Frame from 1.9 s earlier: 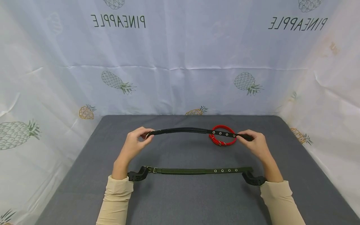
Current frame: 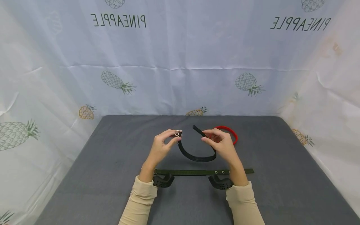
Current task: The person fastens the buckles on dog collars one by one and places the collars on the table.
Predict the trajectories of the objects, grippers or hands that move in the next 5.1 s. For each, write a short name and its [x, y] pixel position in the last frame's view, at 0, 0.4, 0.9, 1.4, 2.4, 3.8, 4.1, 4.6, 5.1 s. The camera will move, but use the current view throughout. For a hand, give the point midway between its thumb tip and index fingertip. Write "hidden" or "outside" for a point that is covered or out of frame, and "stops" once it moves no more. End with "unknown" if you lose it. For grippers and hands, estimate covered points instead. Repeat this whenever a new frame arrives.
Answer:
left hand: [181, 137] [183, 135] [189, 139] [194, 146] [190, 140] stops
right hand: [203, 138] [202, 139] [199, 141] [193, 141] [196, 138] [195, 141] [195, 141] [195, 140] [192, 141]

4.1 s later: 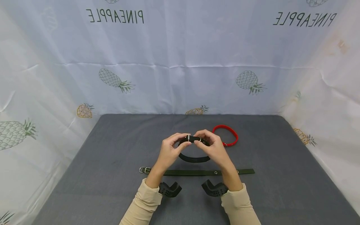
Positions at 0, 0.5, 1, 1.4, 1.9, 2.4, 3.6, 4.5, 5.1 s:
left hand: [191, 142] [190, 140] [189, 140] [190, 141] [188, 140] [183, 137] [182, 135] [190, 142] [191, 141]

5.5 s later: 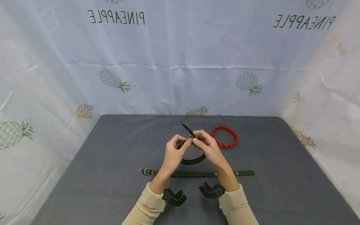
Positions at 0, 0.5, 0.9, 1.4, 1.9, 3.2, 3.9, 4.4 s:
black dog collar: [192, 162] [192, 161] [192, 160] [192, 162] [191, 160] [190, 157] [190, 153] [189, 153]
right hand: [191, 140] [192, 141] [193, 141] [194, 139] [199, 137] [200, 142] [199, 144] [197, 146]

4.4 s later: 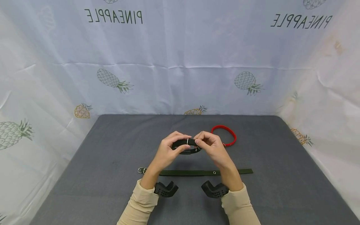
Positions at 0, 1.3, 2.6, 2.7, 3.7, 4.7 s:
left hand: [190, 144] [190, 143] [190, 144] [190, 144] [183, 138] [181, 134]

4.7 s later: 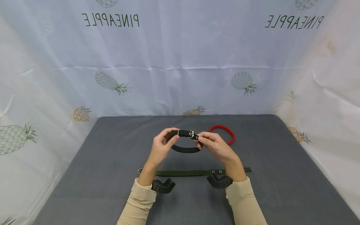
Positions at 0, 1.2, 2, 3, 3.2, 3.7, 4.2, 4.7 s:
black dog collar: [185, 150] [185, 127] [183, 122] [183, 126] stops
left hand: [179, 135] [154, 142] [149, 150] [149, 149] [149, 149] [149, 149] [149, 147] [146, 154]
right hand: [197, 143] [188, 139] [183, 140] [182, 140] [181, 142] [180, 146] [181, 142] [207, 149]

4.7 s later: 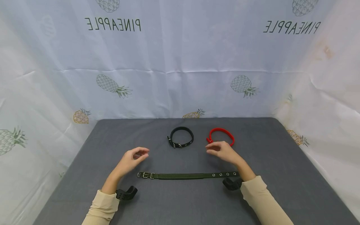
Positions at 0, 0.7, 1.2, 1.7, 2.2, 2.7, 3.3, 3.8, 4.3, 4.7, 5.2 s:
olive green dog collar: [193, 176] [193, 176] [194, 175] [193, 172] [193, 165] [193, 157] [192, 150] [192, 141] [191, 138] [193, 141] [194, 149]
left hand: [146, 156] [148, 176] [148, 178] [147, 175] [146, 168] [146, 160] [145, 150] [145, 146] [152, 141] [157, 139] [165, 141]
right hand: [207, 151] [237, 173] [239, 176] [239, 174] [239, 166] [240, 159] [241, 148] [241, 143] [235, 135] [231, 132] [216, 137]

